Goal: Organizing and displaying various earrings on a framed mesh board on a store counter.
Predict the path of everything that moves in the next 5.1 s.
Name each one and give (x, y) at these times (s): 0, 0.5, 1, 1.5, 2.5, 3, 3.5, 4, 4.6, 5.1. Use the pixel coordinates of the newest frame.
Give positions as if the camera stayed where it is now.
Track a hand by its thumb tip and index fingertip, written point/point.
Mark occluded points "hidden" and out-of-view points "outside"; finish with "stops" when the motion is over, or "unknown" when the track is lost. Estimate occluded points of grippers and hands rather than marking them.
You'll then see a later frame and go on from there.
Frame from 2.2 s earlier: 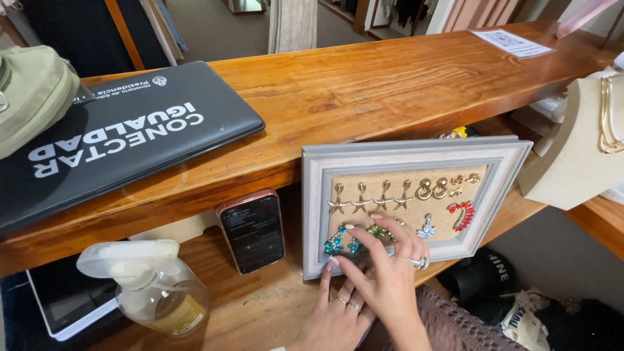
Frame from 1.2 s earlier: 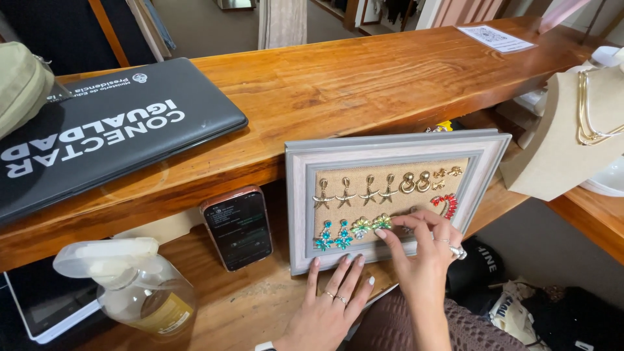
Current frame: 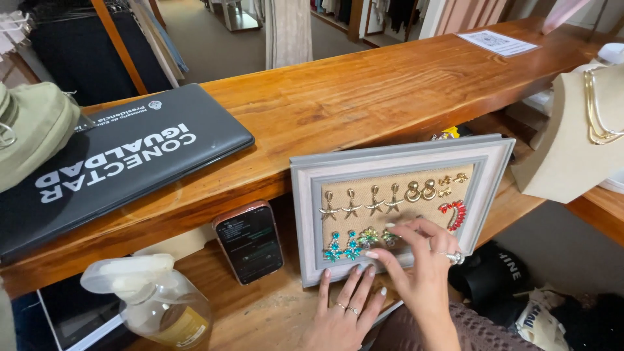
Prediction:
right hand: (373, 253)/(394, 228) (366, 252)/(377, 246) (370, 237)/(381, 227) (385, 241)/(400, 227) (396, 238)/(402, 238) (395, 235)/(402, 231) (391, 234)/(400, 230) (364, 250)/(375, 231) (387, 242)/(401, 226) (394, 239)/(401, 236)

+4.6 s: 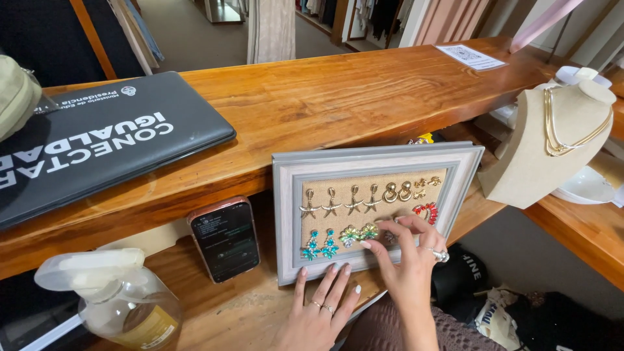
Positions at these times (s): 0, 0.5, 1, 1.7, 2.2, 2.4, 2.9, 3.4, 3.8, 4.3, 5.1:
silver crystal drop earring: (389, 237) (389, 237) (389, 237) (389, 237) (389, 237) (389, 237) (392, 234) (394, 231) (396, 222) (388, 241) (388, 237)
right hand: (366, 241)/(380, 226) (373, 239)/(380, 236) (377, 236)/(382, 234) (347, 248)/(361, 229) (365, 243)/(383, 222) (365, 242)/(377, 229) (366, 239)/(376, 229) (404, 232)/(408, 221) (388, 222)/(401, 220) (396, 236)/(399, 236) (414, 215)/(428, 216)

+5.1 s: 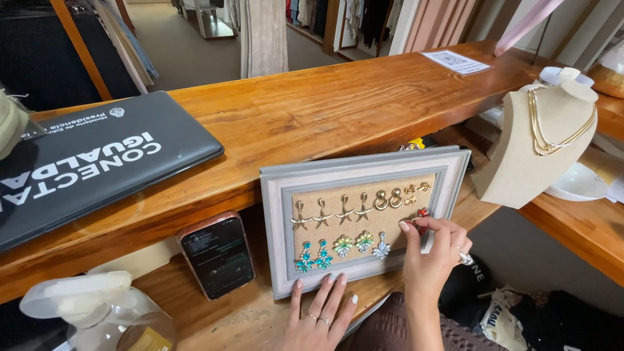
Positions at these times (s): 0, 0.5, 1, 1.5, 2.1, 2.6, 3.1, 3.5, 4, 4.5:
red crystal curved earring: (409, 221) (396, 235) (396, 229) (396, 229) (396, 230) (401, 231) (404, 220) (401, 225) (400, 220) (400, 220)
red crystal curved earring: (423, 214) (423, 214) (422, 213) (412, 233) (415, 229) (415, 229) hidden hidden hidden (410, 221)
right hand: (405, 222)/(419, 223) (399, 235)/(404, 235) (420, 219)/(432, 209) (418, 234)/(422, 232) (393, 235)/(404, 226) (405, 236)/(410, 234) (407, 222)/(411, 222) (406, 225)/(409, 225) (405, 216)/(429, 204) (415, 231)/(421, 220)

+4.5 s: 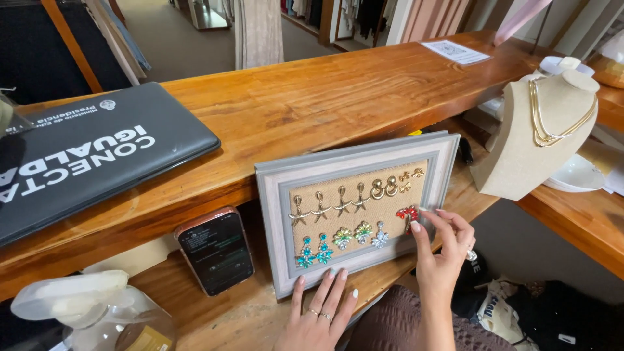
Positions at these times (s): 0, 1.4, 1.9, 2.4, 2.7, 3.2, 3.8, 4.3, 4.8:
right hand: (416, 225)/(422, 213) (405, 217)/(412, 211) (415, 218)/(418, 216) (412, 211)/(429, 208) (431, 213)/(431, 207) (428, 215)/(429, 216) (419, 210)/(421, 210) (421, 208)/(426, 207) (412, 215)/(420, 206)

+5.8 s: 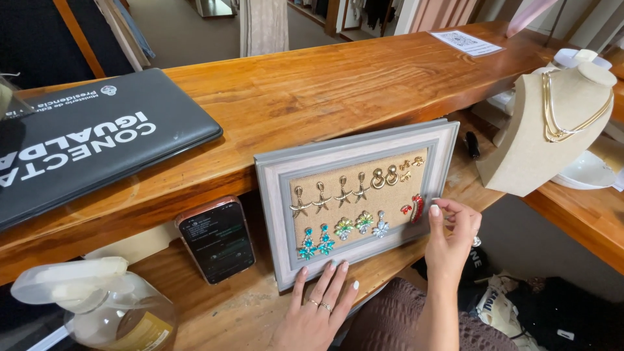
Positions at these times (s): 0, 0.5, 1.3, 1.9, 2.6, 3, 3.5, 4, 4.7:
right hand: (434, 207)/(435, 203) (421, 215)/(423, 215) (417, 206)/(420, 201) (426, 205)/(426, 201) (425, 205)/(431, 198) (418, 221)/(428, 200) (408, 217)/(418, 206) (412, 221)/(424, 208) (410, 218)/(413, 214)

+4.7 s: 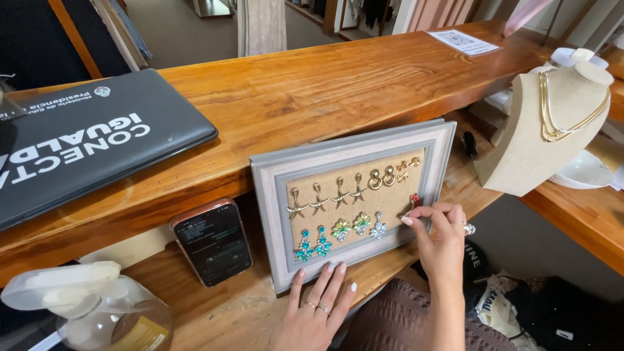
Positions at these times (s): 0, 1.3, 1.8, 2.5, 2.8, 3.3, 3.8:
red crystal curved earring: (403, 215) (406, 208) (405, 209) (403, 212) (400, 215) (392, 209) (393, 209)
right hand: (408, 218)/(411, 214) (408, 211)/(420, 197) (418, 210)/(424, 212) (400, 214)/(409, 212) (400, 219)/(407, 214) (396, 209)/(405, 206) (392, 213)/(399, 208)

